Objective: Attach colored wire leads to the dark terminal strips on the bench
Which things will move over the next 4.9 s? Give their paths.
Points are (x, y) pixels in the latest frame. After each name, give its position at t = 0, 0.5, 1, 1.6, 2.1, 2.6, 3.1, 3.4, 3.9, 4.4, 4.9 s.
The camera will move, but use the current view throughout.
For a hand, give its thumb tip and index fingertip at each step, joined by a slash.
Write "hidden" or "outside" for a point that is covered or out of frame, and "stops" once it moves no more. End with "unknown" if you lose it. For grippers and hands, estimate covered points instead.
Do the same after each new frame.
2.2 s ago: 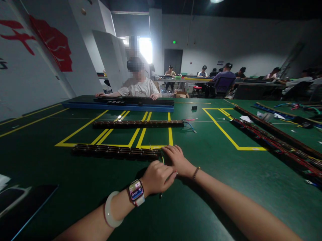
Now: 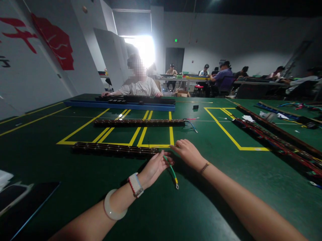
left hand: (164, 152)/(169, 154) (165, 154)/(169, 156) (167, 158)/(167, 168) (167, 167)/(161, 173) (173, 167)/(167, 170) (178, 168)/(172, 180) (170, 157)/(175, 161) (165, 153)/(171, 153) (165, 155)/(166, 156) (163, 153)/(169, 155) (165, 155)/(169, 156)
right hand: (176, 151)/(171, 148) (175, 153)/(168, 149) (175, 152)/(169, 149) (175, 152)/(168, 149) (170, 155)/(166, 148) (167, 161)/(167, 152) (170, 157)/(169, 156) (171, 154)/(168, 154) (164, 165)/(165, 159) (173, 160)/(172, 159) (174, 153)/(169, 151)

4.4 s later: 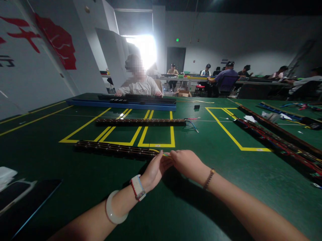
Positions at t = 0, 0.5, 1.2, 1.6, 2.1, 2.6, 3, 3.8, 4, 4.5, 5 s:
left hand: (164, 152)/(169, 154) (166, 154)/(169, 155) (170, 161)/(168, 165) (170, 163)/(164, 168) (178, 177)/(174, 180) (176, 162)/(176, 176) (166, 151)/(172, 152) (163, 152)/(168, 151) (163, 151)/(168, 150) (167, 155)/(169, 158) (169, 160)/(164, 165)
right hand: (174, 159)/(172, 158) (175, 153)/(170, 150) (173, 153)/(169, 152) (173, 153)/(169, 152) (166, 163)/(165, 148) (170, 157)/(171, 156) (173, 154)/(171, 154) (175, 160)/(171, 157) (178, 154)/(173, 152) (177, 148)/(175, 145) (177, 149)/(176, 145)

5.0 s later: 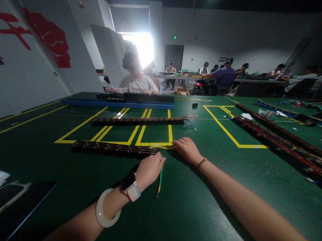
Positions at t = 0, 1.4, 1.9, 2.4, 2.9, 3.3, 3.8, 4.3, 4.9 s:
left hand: (166, 159)/(161, 164) (169, 155)/(173, 161) (163, 151)/(168, 152) (162, 151)/(167, 152) (161, 151)/(167, 151) (161, 150)/(166, 150) (162, 152)/(165, 154) (164, 157)/(162, 160) (165, 160)/(159, 165)
right hand: (175, 148)/(173, 144) (169, 154)/(167, 146) (169, 160)/(166, 158) (171, 166)/(170, 161) (172, 160)/(172, 159) (174, 153)/(173, 153) (174, 149)/(172, 148) (172, 151)/(171, 150) (171, 151)/(171, 150)

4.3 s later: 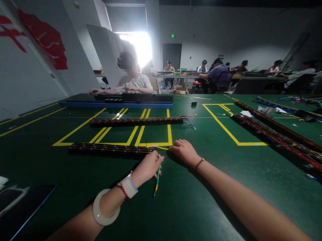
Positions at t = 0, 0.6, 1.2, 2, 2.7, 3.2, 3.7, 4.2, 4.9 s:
dark terminal strip with yellow and green leads: (115, 150) (114, 150) (114, 151) (117, 138) (120, 128) stops
dark terminal strip with red and blue wires: (277, 140) (277, 140) (277, 140) (277, 140) (277, 140) (282, 141) (273, 140) (270, 140) (195, 134)
left hand: (164, 158)/(161, 161) (165, 160)/(159, 165) (177, 184)/(170, 182) (175, 184)/(167, 182) (174, 180)/(167, 180) (174, 178)/(168, 180) (173, 177)/(168, 179) (174, 179)/(168, 180) (180, 200)/(171, 196)
right hand: (172, 151)/(171, 150) (171, 151)/(171, 150) (158, 159)/(158, 144) (150, 136)/(155, 131) (188, 140)/(191, 141) (300, 154)/(304, 155) (286, 156)/(303, 158) (291, 159)/(303, 159) (223, 148)/(227, 139)

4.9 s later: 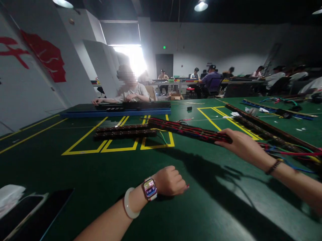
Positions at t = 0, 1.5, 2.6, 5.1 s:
dark terminal strip with red and blue wires: (194, 132) (127, 153) (139, 150) (159, 153)
left hand: (186, 189)/(178, 186) (171, 158)/(169, 146) (170, 159)/(169, 147) unknown
right hand: (217, 143)/(219, 135) (180, 162)/(178, 149) (175, 163)/(176, 147) (177, 161)/(178, 149)

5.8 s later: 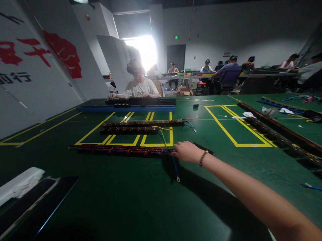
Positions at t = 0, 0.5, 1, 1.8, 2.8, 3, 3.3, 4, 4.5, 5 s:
dark terminal strip with red and blue wires: (133, 151) (132, 151) (128, 151) (126, 150) (126, 150) (126, 149) (128, 150) (129, 149) (130, 150) (132, 150)
right hand: (171, 154)/(177, 152) (177, 154)/(182, 152) (179, 156)/(181, 155) (180, 158)/(180, 154) (178, 146)/(179, 145) (175, 144)/(179, 143) (179, 149)/(177, 145) (162, 146)/(166, 147) (167, 146)/(171, 145) (184, 151)/(180, 148)

